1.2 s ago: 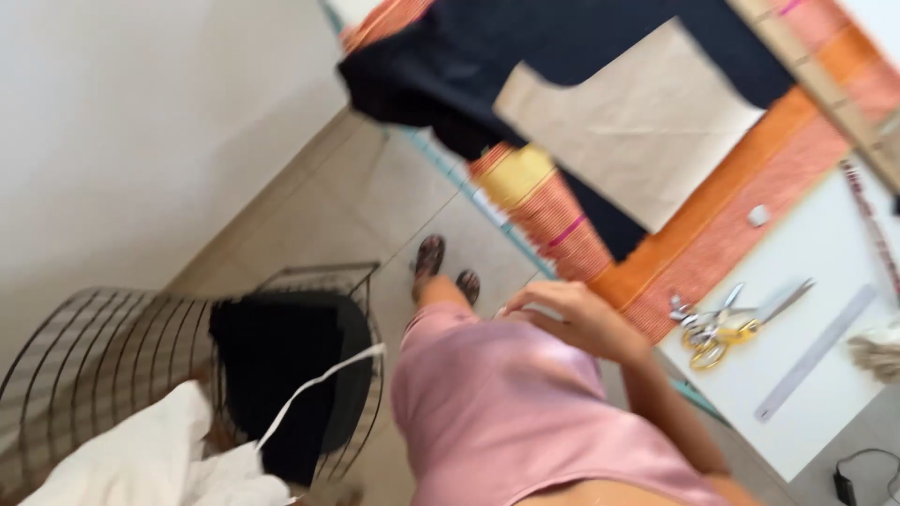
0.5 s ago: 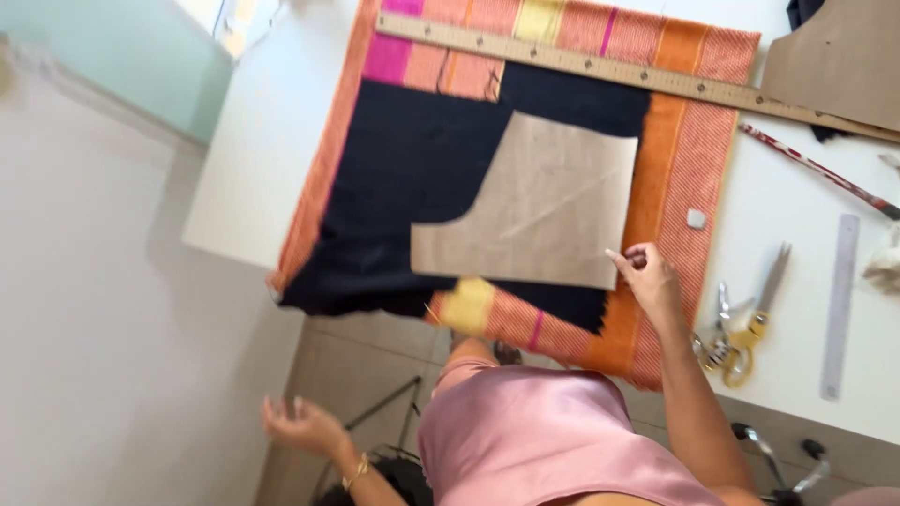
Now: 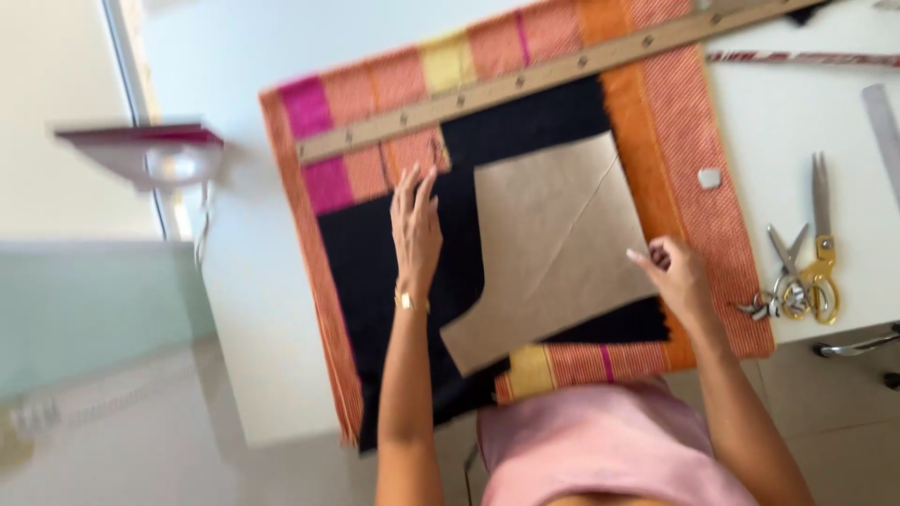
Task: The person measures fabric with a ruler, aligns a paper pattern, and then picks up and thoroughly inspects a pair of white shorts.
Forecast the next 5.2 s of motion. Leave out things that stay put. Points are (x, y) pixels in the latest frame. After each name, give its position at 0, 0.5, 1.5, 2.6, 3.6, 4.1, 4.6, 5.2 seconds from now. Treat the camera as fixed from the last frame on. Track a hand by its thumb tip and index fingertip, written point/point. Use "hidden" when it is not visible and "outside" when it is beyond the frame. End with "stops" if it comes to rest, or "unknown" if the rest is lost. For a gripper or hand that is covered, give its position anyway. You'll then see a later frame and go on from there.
brown paper pattern piece: (551, 246) (548, 240) (540, 236) (723, 91) (697, 112) stops
black fabric piece: (461, 239) (461, 239) (461, 239) (476, 252) (480, 249) (493, 245) (485, 239) (442, 124)
long wooden ruler: (612, 53) (610, 36) (388, 77) (388, 77) (388, 77) (388, 77) (388, 77) hidden
left hand: (432, 201)/(433, 180) (431, 93)/(417, 63) (481, 132)/(479, 94) (334, 312)/(295, 311) (366, 343)/(365, 357) (365, 368)/(367, 387) (375, 382)/(374, 401) (203, 231)/(188, 198)
right hand: (633, 255)/(650, 248) (632, 257)/(646, 258) (624, 254)/(642, 257) (795, 147)/(805, 144) (634, 308)/(644, 313) (646, 316)/(657, 319) (642, 320)/(651, 320) (861, 133)/(867, 95)

